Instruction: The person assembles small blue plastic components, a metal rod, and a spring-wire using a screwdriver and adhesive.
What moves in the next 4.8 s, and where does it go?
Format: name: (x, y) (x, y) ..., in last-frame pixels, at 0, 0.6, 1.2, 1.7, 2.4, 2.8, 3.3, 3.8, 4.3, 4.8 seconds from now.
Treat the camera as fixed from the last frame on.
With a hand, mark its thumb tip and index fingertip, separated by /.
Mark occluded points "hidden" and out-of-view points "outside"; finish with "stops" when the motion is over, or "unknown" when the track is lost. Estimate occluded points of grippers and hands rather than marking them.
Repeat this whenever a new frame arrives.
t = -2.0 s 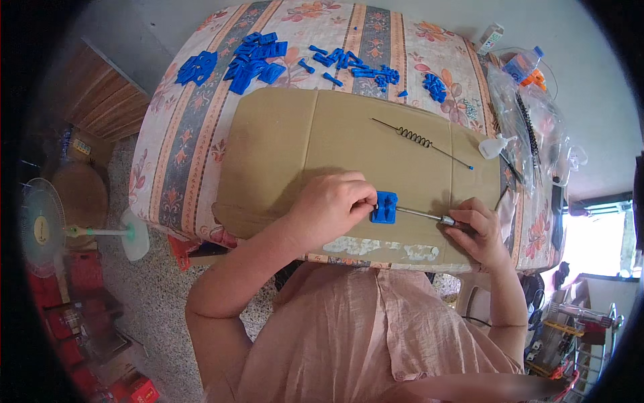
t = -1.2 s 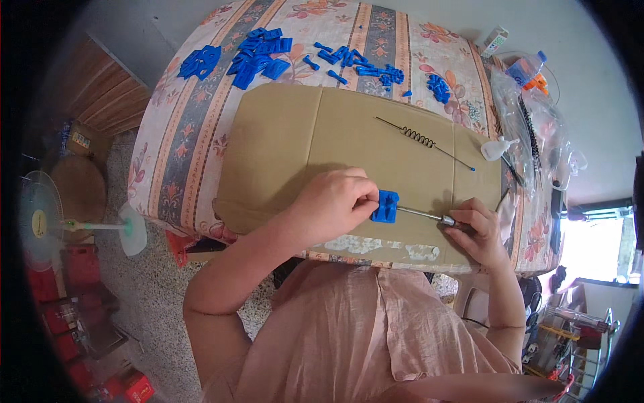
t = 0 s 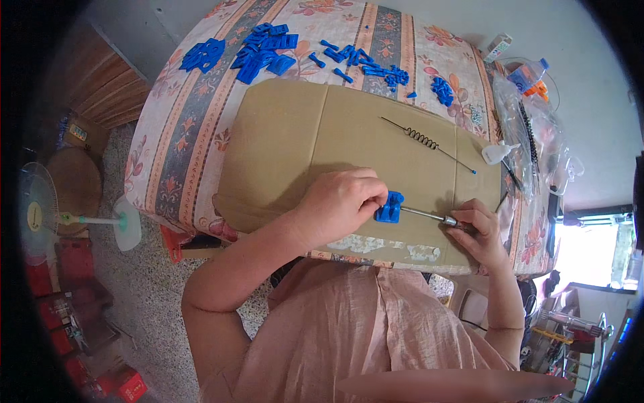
blue plastic base assembly: (390, 207) (390, 207) (403, 205) (405, 208) (381, 198) stops
long brown-handled screwdriver: (444, 219) (444, 217) (450, 205) (450, 206) (432, 211) (431, 213) (430, 214) (427, 216) (428, 213) (429, 210)
left hand: (376, 207)/(373, 202) (377, 219)/(378, 186) (389, 220)/(392, 186) (391, 222)/(389, 194) (364, 197)/(366, 187) (360, 200)/(361, 193) stops
right hand: (448, 232)/(455, 216) (451, 229)/(455, 212) (453, 214)/(453, 199) (454, 215)/(453, 200) (445, 223)/(450, 206) (441, 224)/(448, 208) (442, 227)/(445, 210) (440, 229)/(446, 216) (445, 224)/(448, 211) (447, 224)/(449, 209)

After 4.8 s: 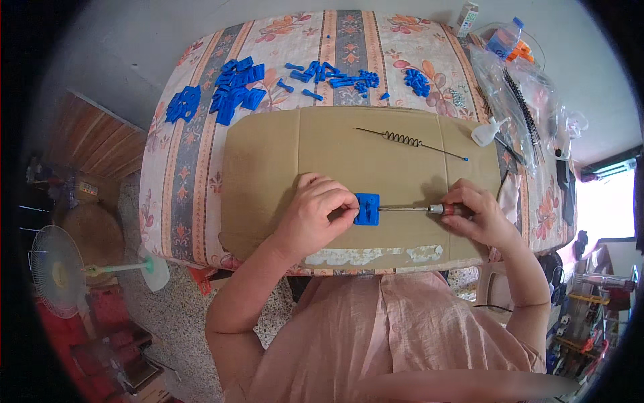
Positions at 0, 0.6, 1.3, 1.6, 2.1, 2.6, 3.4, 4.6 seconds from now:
long brown-handled screwdriver: (426, 209) (427, 208) (426, 206) (426, 209) (426, 210) (431, 210) (416, 228) (415, 225)
left hand: (350, 210)/(348, 210) (353, 212)/(349, 210) (352, 213)/(348, 211) (349, 213)/(346, 212) (349, 212)/(348, 209) (353, 211)/(350, 207) (362, 224)/(354, 200) (357, 223)/(350, 199)
right hand: (446, 220)/(445, 204) (445, 220)/(444, 202) (444, 216)/(441, 198) (445, 220)/(438, 196) (446, 220)/(441, 205) (449, 222)/(448, 202) (436, 247)/(435, 225) (431, 242)/(430, 223)

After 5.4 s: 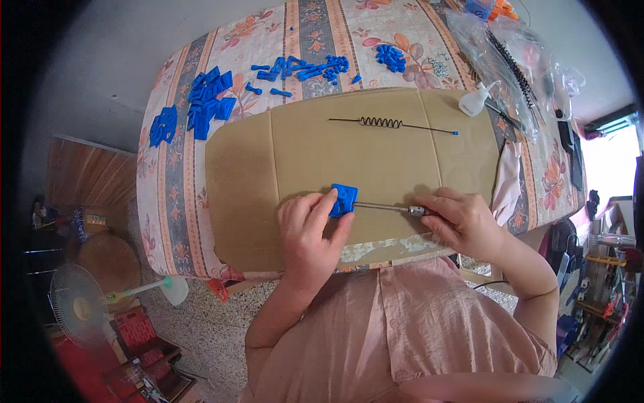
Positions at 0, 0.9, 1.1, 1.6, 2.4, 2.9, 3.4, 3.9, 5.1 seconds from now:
long brown-handled screwdriver: (406, 210) (419, 212) (440, 210) (538, 165) (539, 169) stops
small black screwdriver: (502, 116) (502, 116) (502, 116) (502, 116) (498, 113) (497, 158) (389, 225) (388, 221) (389, 210)
right hand: (427, 221)/(420, 202) (441, 226)/(433, 205) (459, 226)/(454, 204) (543, 185)/(545, 171) (503, 122)/(507, 118) (499, 166)/(504, 154) (403, 238)/(399, 221) (403, 236)/(397, 217) (404, 220)/(399, 198)

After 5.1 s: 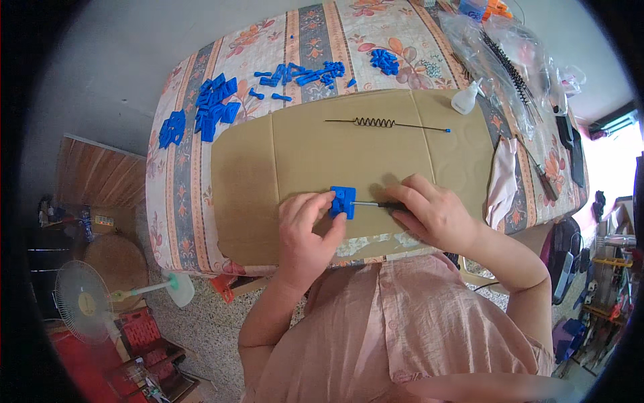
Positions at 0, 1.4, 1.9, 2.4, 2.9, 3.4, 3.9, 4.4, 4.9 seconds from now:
blue plastic base assembly: (343, 203) (342, 201) (340, 201) (342, 202) (341, 201) (339, 201) (329, 202) (354, 191) (356, 193)
small black screwdriver: (382, 205) (384, 200) (382, 201) (383, 204) (383, 203) (411, 198) (544, 137) (550, 140) (550, 140)
left hand: (341, 219)/(329, 197) (339, 220)/(333, 193) (338, 219)/(331, 193) (338, 220)/(331, 193) (337, 220)/(332, 193) (334, 219)/(327, 193) (325, 219)/(316, 195) (343, 206)/(335, 185) (343, 197)/(339, 192)
right hand: (398, 216)/(393, 194) (401, 208)/(403, 197) (406, 214)/(409, 198) (404, 216)/(404, 199) (400, 215)/(405, 200) (432, 206)/(438, 194) (548, 147)/(550, 150) (439, 197)/(436, 182) (367, 197)/(363, 184)

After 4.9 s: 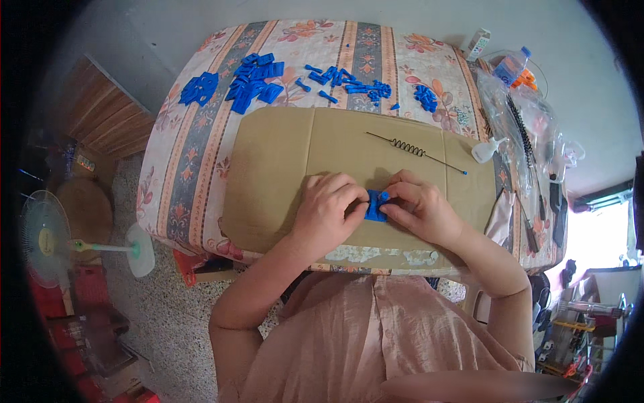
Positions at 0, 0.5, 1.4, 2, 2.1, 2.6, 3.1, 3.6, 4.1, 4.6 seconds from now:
blue plastic base assembly: (376, 206) (379, 207) (389, 208) (377, 203) (371, 198) (352, 195) (359, 192) (370, 201) stops
small black screwdriver: (541, 203) (541, 203) (541, 203) (541, 203) (541, 203) (543, 198) (550, 212) (420, 219) (416, 215) (415, 216)
left hand: (362, 207)/(361, 200) (362, 208)/(363, 202) (384, 221)/(376, 195) (372, 212)/(374, 183) (366, 207)/(370, 179) (345, 205)/(345, 175) (352, 197)/(355, 170) (362, 207)/(368, 183) (361, 210)/(367, 185) (363, 213)/(370, 186)
right hand: (386, 212)/(385, 199) (388, 212)/(388, 201) (399, 206)/(395, 200) (470, 208)/(470, 192) (507, 208)/(509, 197) (541, 206)/(544, 203) (547, 216)/(550, 214) (433, 237)/(434, 217) (430, 231)/(430, 213) (429, 231)/(430, 214)

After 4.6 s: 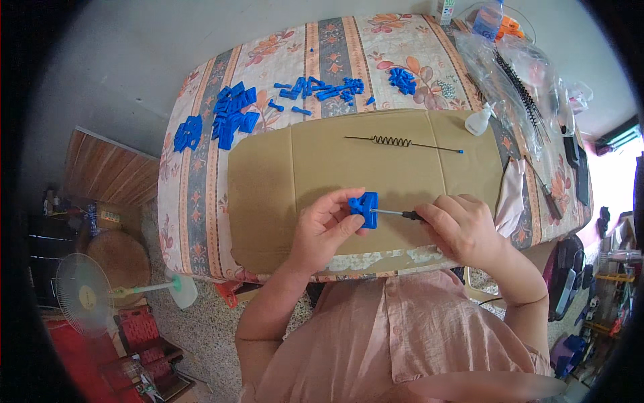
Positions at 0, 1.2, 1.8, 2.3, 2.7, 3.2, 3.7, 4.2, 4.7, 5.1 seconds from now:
blue plastic base assembly: (365, 210) (372, 217) (365, 214) (363, 211) (364, 215) (368, 212) (375, 220) (373, 220) (364, 215) (353, 213)
small black screwdriver: (408, 215) (413, 219) (406, 219) (404, 219) (403, 222) (409, 218) (407, 224) (402, 227) (407, 227) (401, 223)
left hand: (356, 220)/(358, 191) (371, 227)/(372, 199) (361, 227)/(360, 196) (359, 223)/(358, 193) (360, 228)/(361, 198) (368, 227)/(367, 197) (375, 230)/(376, 203) (371, 234)/(374, 207) (361, 230)/(362, 200) (347, 222)/(353, 195)
right hand: (428, 226)/(422, 209) (423, 226)/(417, 209) (410, 227)/(408, 229) (405, 228)/(408, 221) (405, 233)/(399, 222) (404, 228)/(401, 219) (408, 229)/(403, 228) (405, 223)/(400, 241) (400, 233)/(395, 237) (408, 235)/(399, 219)

